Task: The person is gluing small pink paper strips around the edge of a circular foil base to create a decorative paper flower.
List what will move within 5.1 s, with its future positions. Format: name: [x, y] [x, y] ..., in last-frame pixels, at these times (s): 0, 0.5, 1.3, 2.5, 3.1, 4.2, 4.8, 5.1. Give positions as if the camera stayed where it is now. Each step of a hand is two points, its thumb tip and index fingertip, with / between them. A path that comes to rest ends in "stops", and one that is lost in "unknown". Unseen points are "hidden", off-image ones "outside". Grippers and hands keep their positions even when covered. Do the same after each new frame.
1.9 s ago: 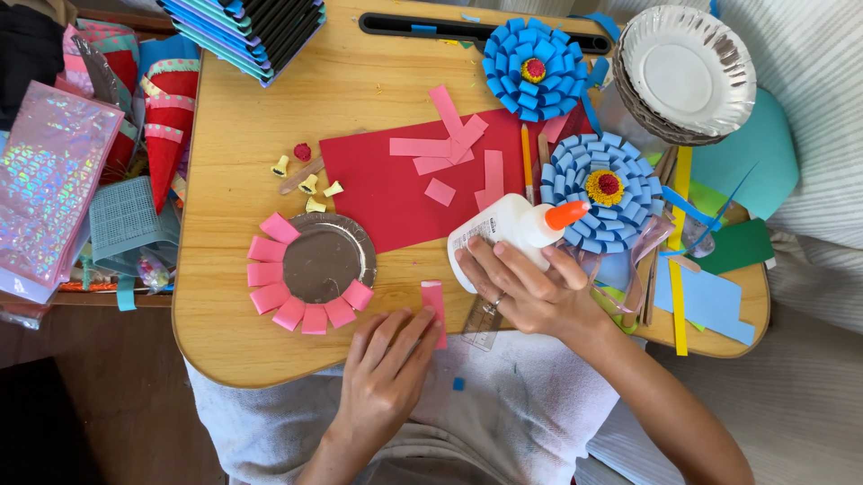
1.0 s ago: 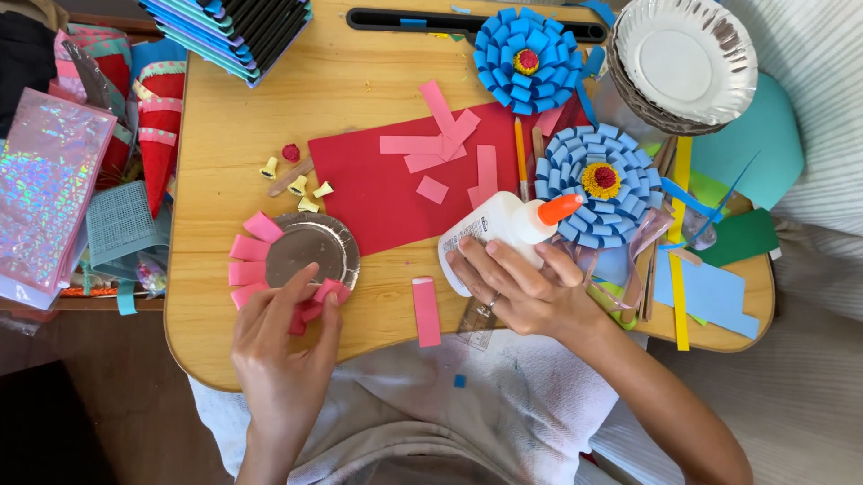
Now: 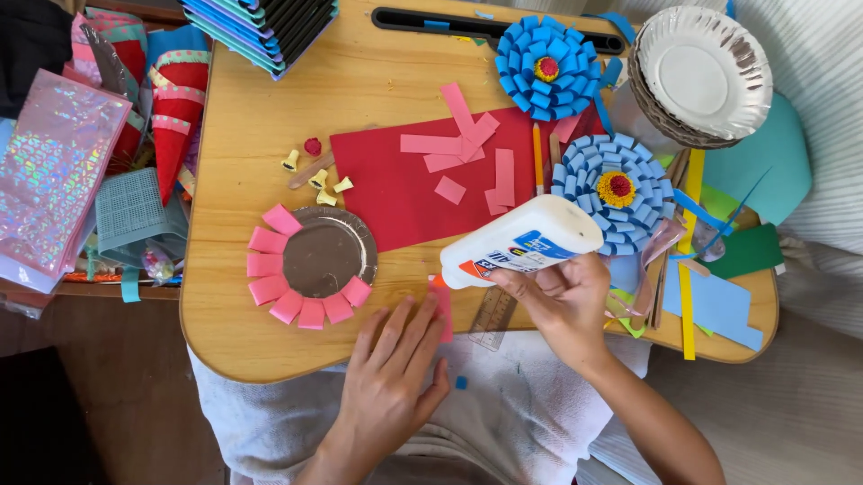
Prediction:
white glue bottle with orange cap: [523, 241] [515, 243] [527, 243] [485, 234] [478, 251] stops
round foil base with pink petals: [318, 260] [318, 260] [318, 260] [318, 260] [318, 260] [314, 257] [433, 439] [479, 453]
pink paper strip: [442, 307] [442, 307] [442, 307] [418, 382] [425, 376] [482, 375] [553, 415] [530, 384]
left hand: [441, 356]/[441, 319] [440, 355]/[441, 319] [440, 351]/[443, 316] [403, 385]/[406, 375] [423, 378]/[419, 374] [295, 245]/[246, 230] [412, 410]/[430, 374] [474, 409]/[497, 400]
right hand: [498, 277]/[518, 238] [493, 280]/[516, 232] [505, 278]/[530, 227] [484, 283]/[463, 256] [429, 409]/[442, 362] [494, 378]/[495, 376] [568, 412]/[564, 406] [543, 380]/[549, 378]

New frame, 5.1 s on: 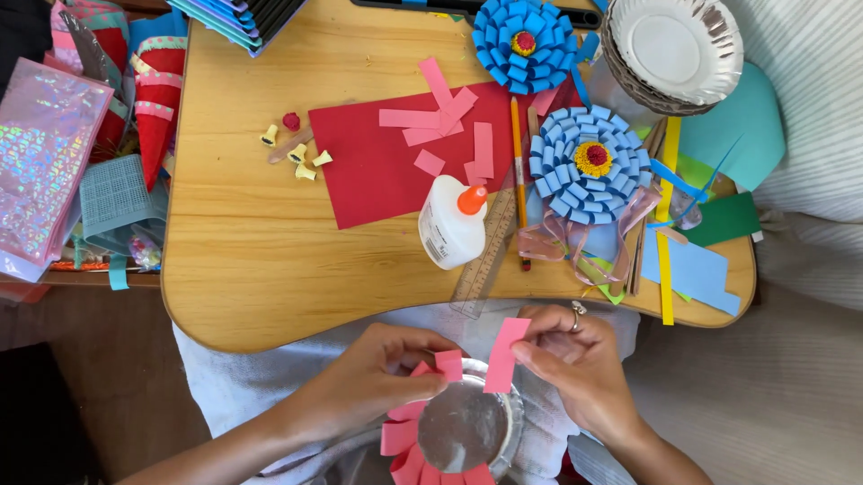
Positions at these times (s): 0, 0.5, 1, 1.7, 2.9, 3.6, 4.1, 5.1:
round foil base with pink petals: [456, 423] [474, 428] [475, 430] [472, 433] [453, 419] [457, 414] [457, 414] [465, 405]
pink paper strip: [506, 356] [501, 357] [499, 360] [501, 363] [495, 353] [494, 347] [490, 346] [494, 335]
left hand: [448, 379]/[472, 370] [468, 382]/[472, 394] [479, 391]/[488, 401] [487, 396]/[475, 410] [475, 382]/[456, 391] [476, 380]/[432, 381] [470, 374]/[431, 376] [474, 363]/[445, 372]
right hand: [515, 349]/[521, 346] [512, 349]/[513, 349] [509, 351]/[510, 350] [510, 355]/[512, 350] [485, 372]/[486, 374] [486, 369]/[487, 366] [494, 364]/[496, 367] [499, 355]/[498, 354]

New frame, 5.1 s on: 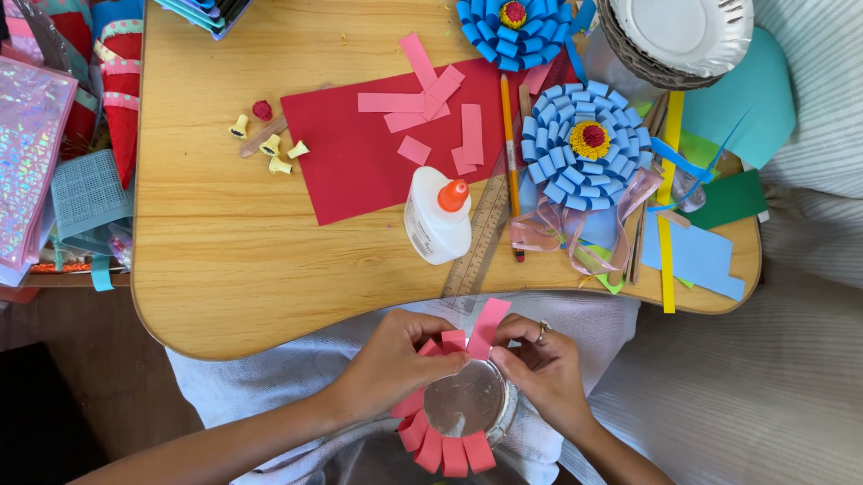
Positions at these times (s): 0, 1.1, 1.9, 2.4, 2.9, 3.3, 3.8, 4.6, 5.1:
round foil base with pink petals: [457, 401] [459, 404] [419, 451] [420, 444] [432, 421] [483, 384] [482, 353] [458, 371] [464, 373]
pink paper strip: [487, 329] [489, 331] [491, 422] [487, 414] [497, 375] [560, 371] [562, 368] [534, 366] [541, 370]
left hand: [466, 359]/[435, 369] [474, 363]/[448, 375] [470, 452]/[463, 444] [473, 445]/[461, 431] [493, 395]/[480, 391] [421, 291]/[465, 337] [412, 337]/[402, 382] [448, 357]/[445, 324] [455, 357]/[456, 333]
right hand: [492, 349]/[492, 347] [503, 346]/[494, 334] [460, 445]/[477, 442] [541, 455]/[563, 436] [481, 421]/[467, 399] [534, 396]/[520, 393] [530, 385]/[522, 373] [508, 392]/[494, 382] [503, 376]/[503, 388]

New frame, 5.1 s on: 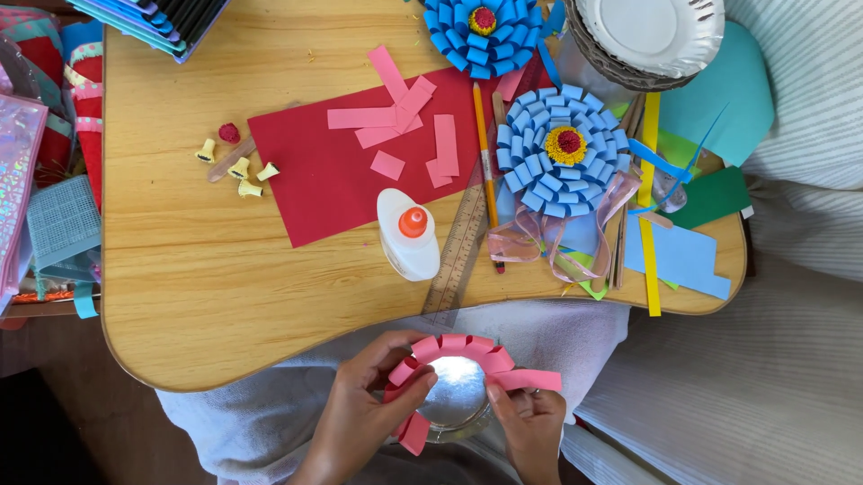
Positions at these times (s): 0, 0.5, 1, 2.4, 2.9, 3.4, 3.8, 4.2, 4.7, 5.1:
round foil base with pink petals: [449, 387] [447, 384] [448, 378] [449, 379] [456, 380] [469, 384] [473, 382] [459, 428] stops
pink paper strip: [526, 380] [521, 377] [520, 360] [504, 363] [519, 359] [528, 351] [512, 338] [478, 373] stops
left hand: [435, 374]/[436, 349] [429, 368]/[431, 343] [428, 362]/[423, 332] [426, 365]/[422, 337] [434, 370]/[430, 342] [436, 382]/[430, 341] [442, 387]/[431, 354] [458, 393]/[458, 386] [460, 387]/[422, 396] [459, 389]/[423, 396]
right hand: [491, 385]/[492, 398] [516, 389]/[509, 355] [525, 377]/[539, 358] [498, 386]/[541, 340] [495, 369]/[493, 355] [505, 363]/[498, 347] [517, 368]/[517, 336] [483, 396]/[499, 340] [481, 392]/[488, 342] [475, 385]/[492, 337]

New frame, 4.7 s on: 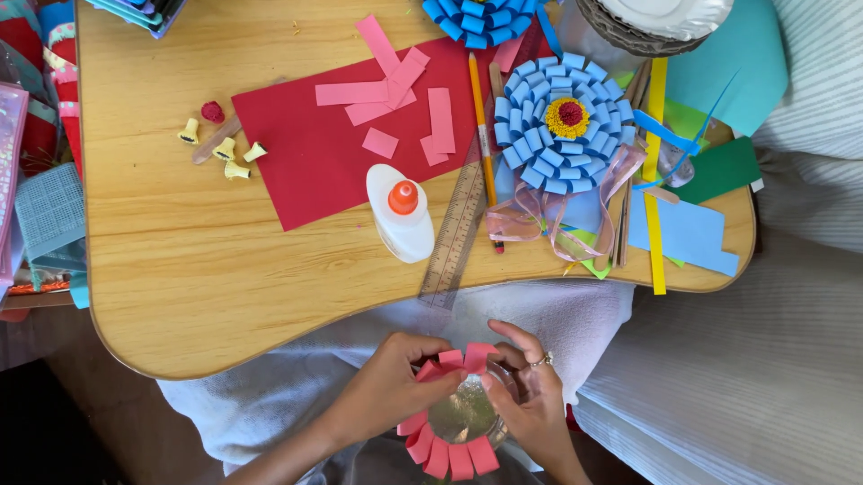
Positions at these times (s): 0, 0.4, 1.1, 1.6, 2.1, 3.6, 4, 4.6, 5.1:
right hand: [481, 376]/[488, 326] [474, 369]/[491, 320] [481, 363]/[479, 350] [477, 356]/[476, 345] [481, 360]/[465, 346] [479, 343]/[469, 351] [479, 346]/[469, 349] [477, 344]/[467, 347] [481, 347]/[463, 344]

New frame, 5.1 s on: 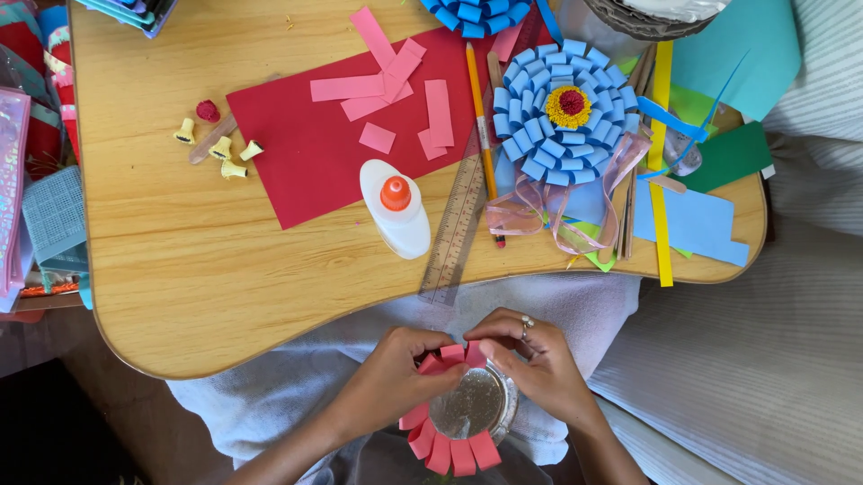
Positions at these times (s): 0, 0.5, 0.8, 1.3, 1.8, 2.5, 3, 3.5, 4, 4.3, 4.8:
white glue bottle with orange cap: [395, 209] [395, 209] [395, 209] [395, 209] [395, 209] [395, 209] [428, 274] [534, 47] outside outside [507, 7]
round foil base with pink petals: [461, 404] [463, 403] [459, 406] [463, 410] [465, 411] [236, 447] [284, 397] [391, 157] [400, 125] [394, 103] [391, 99]
pink paper strip: [476, 353] [479, 348] [474, 352] [472, 354] [480, 354] [175, 418] [234, 343] [358, 89] [370, 33] stops
left hand: [461, 366]/[424, 375] [462, 365]/[426, 375] [457, 354]/[423, 376] [456, 362]/[419, 380] [466, 360]/[424, 380] [169, 438]/[210, 432] [219, 366]/[237, 347] [346, 96]/[359, 101] [369, 65]/[379, 89] [362, 54]/[377, 77] [360, 55]/[383, 68]
right hand: [482, 343]/[464, 341] [473, 347]/[469, 346] [485, 374]/[484, 314] [491, 359]/[477, 354] [485, 351]/[472, 336] [457, 254]/[343, 283] [459, 249]/[386, 232] [557, 41]/[545, 27] [516, 19]/outside [519, 34]/outside [501, 42]/outside

